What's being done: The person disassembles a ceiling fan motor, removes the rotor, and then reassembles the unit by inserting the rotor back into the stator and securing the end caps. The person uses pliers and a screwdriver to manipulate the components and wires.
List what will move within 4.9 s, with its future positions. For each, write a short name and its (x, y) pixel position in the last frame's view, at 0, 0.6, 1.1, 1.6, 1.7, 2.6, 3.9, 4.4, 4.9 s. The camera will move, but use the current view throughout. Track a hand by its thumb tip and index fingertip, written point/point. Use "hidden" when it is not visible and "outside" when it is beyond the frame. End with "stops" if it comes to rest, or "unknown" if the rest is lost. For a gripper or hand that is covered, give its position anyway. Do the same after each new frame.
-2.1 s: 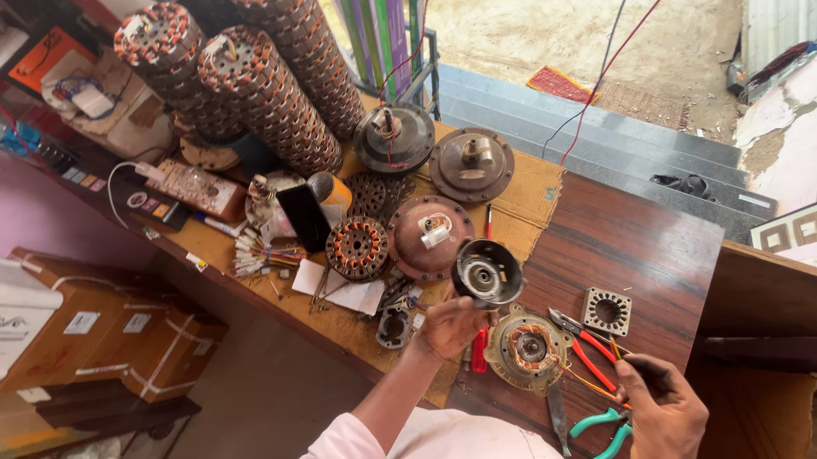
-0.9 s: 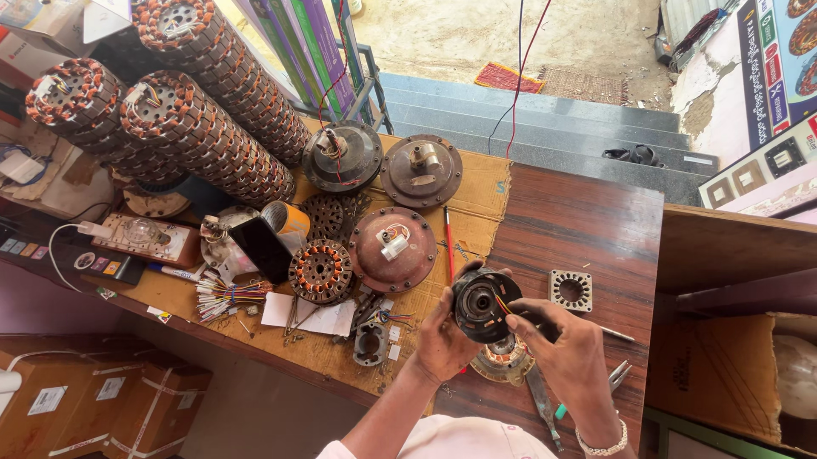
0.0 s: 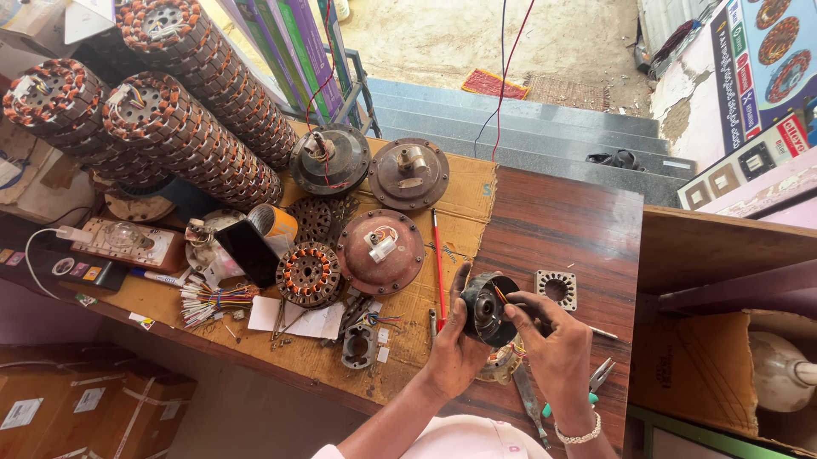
black round motor end cap: (489, 309) (503, 320) (515, 318) (503, 324) (506, 332) (504, 334) (514, 316) (507, 323) (511, 324)
beige motor housing with stator: (499, 360) (499, 360) (499, 360) (499, 360) (499, 360) (499, 360) (455, 329) stops
red, yellow and black motor wires: (499, 295) (510, 281) (549, 308) (595, 339) (609, 359) (502, 401) (489, 340) (482, 363) (477, 328)
left hand: (454, 298)/(465, 265) (494, 311)/(508, 282) (539, 353)/(534, 293) (508, 378)/(525, 281) (501, 383)/(536, 298) (471, 348)/(527, 320) (490, 345)/(485, 320) (486, 341)/(490, 319) (492, 362)/(481, 313)
right hand: (509, 310)/(511, 295) (514, 310)/(562, 261) (533, 297)/(544, 289) (676, 348)/(672, 360) (698, 373)/(691, 392) (544, 362)/(544, 338) (498, 340)/(532, 294) (519, 369)/(508, 294) (498, 353)/(526, 294)

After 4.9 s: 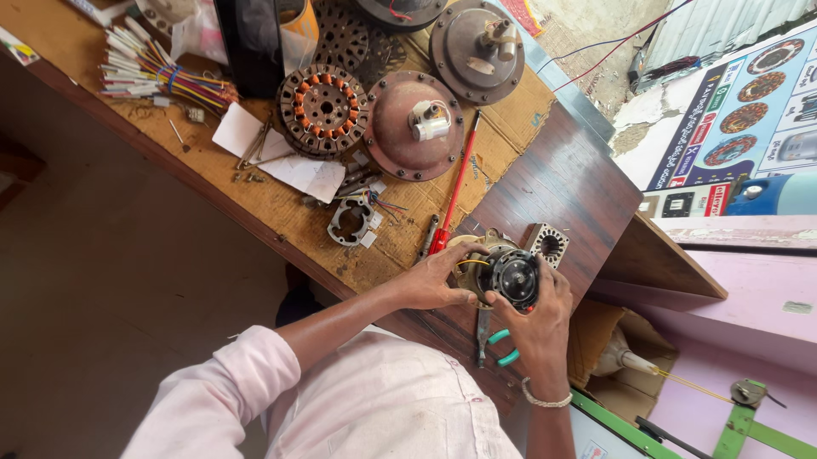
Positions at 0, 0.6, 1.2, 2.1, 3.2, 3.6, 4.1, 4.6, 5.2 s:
black round motor end cap: (512, 278) (512, 277) (521, 273) (546, 292) (500, 281) (495, 274) (493, 274) (486, 282) (488, 286)
beige motor housing with stator: (486, 268) (488, 270) (491, 276) (482, 263) (470, 283) (465, 275) stops
red, yellow and black motor wires: (472, 261) (467, 267) (491, 268) hidden (437, 254) stops
left hand: (474, 302)/(486, 250) (469, 300)/(480, 237) (495, 277)/(485, 261) (503, 277)/(508, 274) (471, 250)/(495, 240) (504, 220)/(520, 212) (420, 293)/(423, 280) (439, 264)/(438, 251) (442, 268)/(441, 260)
right hand: (485, 297)/(543, 258) (486, 303)/(540, 254) (498, 305)/(545, 249) (523, 320)/(572, 275) (505, 323)/(510, 250) (489, 310)/(513, 245) (476, 312)/(514, 244) (476, 314)/(514, 254) (456, 322)/(515, 255)

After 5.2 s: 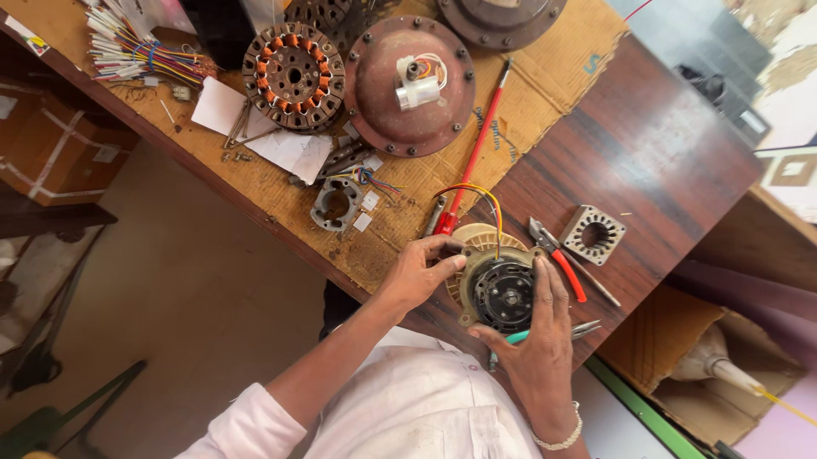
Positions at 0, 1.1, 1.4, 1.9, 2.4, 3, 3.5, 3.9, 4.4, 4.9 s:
red, yellow and black motor wires: (481, 191) (498, 178) (459, 179) (473, 173) (501, 164) (475, 165) (487, 163) stops
left hand: (462, 262)/(464, 251) (516, 258)/(525, 245) (511, 246)/(521, 236) (519, 239)/(525, 228) (527, 238)/(534, 225) (497, 232)/(502, 219) (505, 232)/(510, 226) (452, 262)/(438, 251) (456, 301)/(457, 293) (450, 288)/(451, 277)
right hand: (466, 332)/(541, 258) (480, 335)/(541, 264) (482, 333)/(540, 262) (489, 334)/(523, 261) (493, 340)/(530, 261) (487, 352)/(509, 267) (494, 348)/(513, 263) (495, 349)/(509, 265) (492, 335)/(518, 255) (493, 326)/(515, 247)

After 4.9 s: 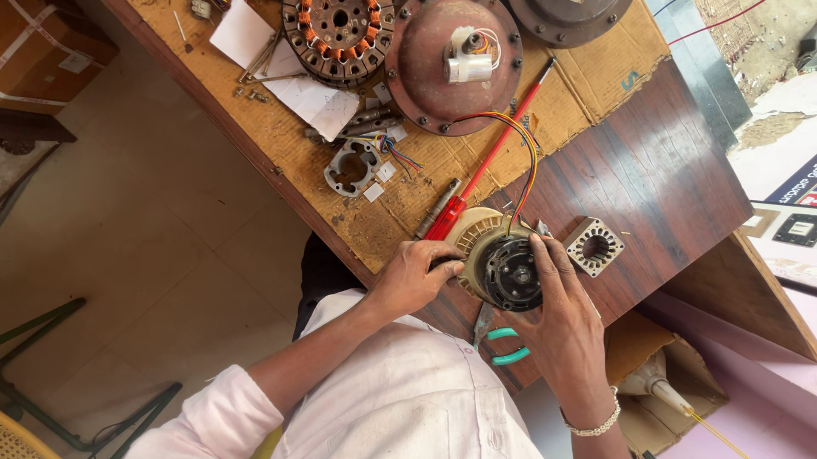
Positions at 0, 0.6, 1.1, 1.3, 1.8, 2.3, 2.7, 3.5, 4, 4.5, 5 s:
black round motor end cap: (514, 273) (515, 276) (524, 276) (525, 276) (524, 277) (523, 276) (521, 277) (541, 271) (541, 260) (547, 258) (552, 267)
beige motor housing with stator: (486, 254) (488, 257) (497, 252) (500, 250) (499, 250) (498, 249) (498, 250) (523, 262) (533, 259) (532, 257) (532, 272)
teal-handled nose pliers: (511, 344) (511, 344) (511, 344) (511, 344) (511, 344) (511, 344) (511, 344) (546, 341) (548, 336) (562, 327) (562, 327)
flat metal file: (483, 324) (483, 324) (483, 324) (483, 324) (483, 324) (483, 324) (483, 324) (483, 324) (483, 324) (520, 320) (498, 318)
left hand: (460, 266)/(462, 256) (464, 258)/(466, 249) (469, 263)/(470, 254) (471, 264)/(473, 257) (472, 267)/(472, 258) (472, 271)/(475, 259) (473, 272)/(476, 262) (514, 256)/(506, 217) (520, 252)/(511, 212) (526, 252)/(509, 215) (530, 287)/(569, 233)
right hand: (499, 311)/(540, 235) (496, 313)/(546, 242) (485, 294)/(547, 240) (489, 295)/(547, 241) (503, 307)/(540, 241) (509, 317)/(532, 241) (506, 308)/(533, 240) (530, 332)/(536, 323) (575, 338)/(577, 329) (500, 343)/(521, 331) (497, 362)/(516, 325)

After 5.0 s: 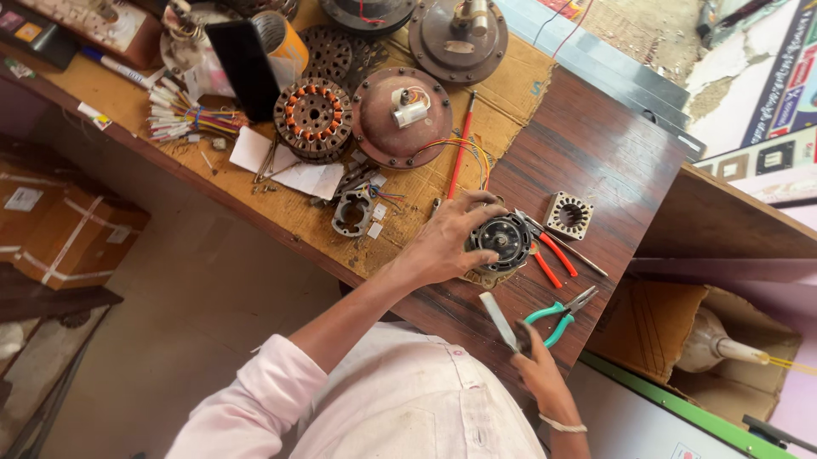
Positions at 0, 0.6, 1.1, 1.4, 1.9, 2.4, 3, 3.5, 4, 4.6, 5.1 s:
black round motor end cap: (500, 241) (504, 248) (494, 247) (511, 243) (506, 223) (511, 237) (509, 241) (502, 248) (519, 256) (516, 250) (522, 255)
beige motor housing with stator: (490, 251) (486, 267) (476, 267) (482, 250) (475, 228) (482, 249) (480, 253) (476, 264) (491, 266) (504, 253) (509, 238)
flat metal file: (500, 321) (514, 271) (525, 302) (542, 283) (466, 269) (572, 270) (520, 274) (558, 249) (553, 263) (564, 266) (574, 269)
left hand: (492, 262)/(501, 212) (486, 269)/(514, 214) (480, 265)/(489, 207) (450, 245)/(445, 242) (460, 244)/(461, 235) (466, 243)/(465, 237) (464, 228)/(463, 224) (497, 256)/(527, 200) (498, 285)/(521, 223) (492, 284)/(515, 213) (510, 276)/(496, 224)
right hand: (514, 360)/(520, 324) (518, 306)/(535, 273) (529, 308)/(535, 281) (546, 318)/(562, 284) (491, 300)/(485, 262) (573, 300)/(583, 277) (534, 297)/(537, 275) (564, 287)/(585, 261) (563, 294)/(573, 274) (608, 279)/(630, 238) (567, 302)/(588, 275)

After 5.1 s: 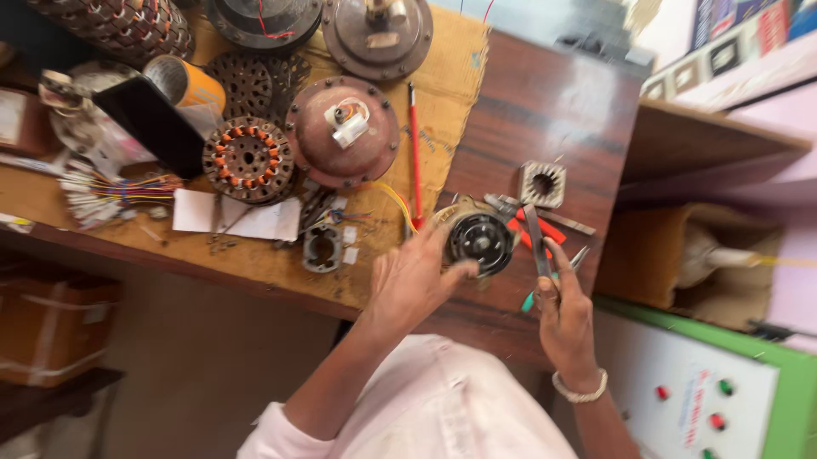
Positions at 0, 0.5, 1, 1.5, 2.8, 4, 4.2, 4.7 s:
black round motor end cap: (480, 244) (472, 244) (472, 237) (470, 244) (468, 241) (476, 243) (476, 241) (470, 226)
flat metal file: (537, 242) (523, 245) (509, 247) (523, 275) (530, 249) (520, 281) (504, 279) (515, 263)
left hand: (473, 270)/(446, 217) (472, 230)/(456, 176) (469, 222)/(432, 162) (447, 246)/(426, 216) (445, 238)/(405, 215) (448, 234)/(419, 215) (446, 237)/(421, 221) (437, 235)/(411, 223)
right hand: (540, 276)/(555, 240) (528, 309)/(529, 307) (530, 284)/(522, 254) (526, 317)/(534, 285) (529, 294)/(536, 261) (528, 339)/(531, 304) (514, 312)/(516, 278) (511, 306)/(517, 276)

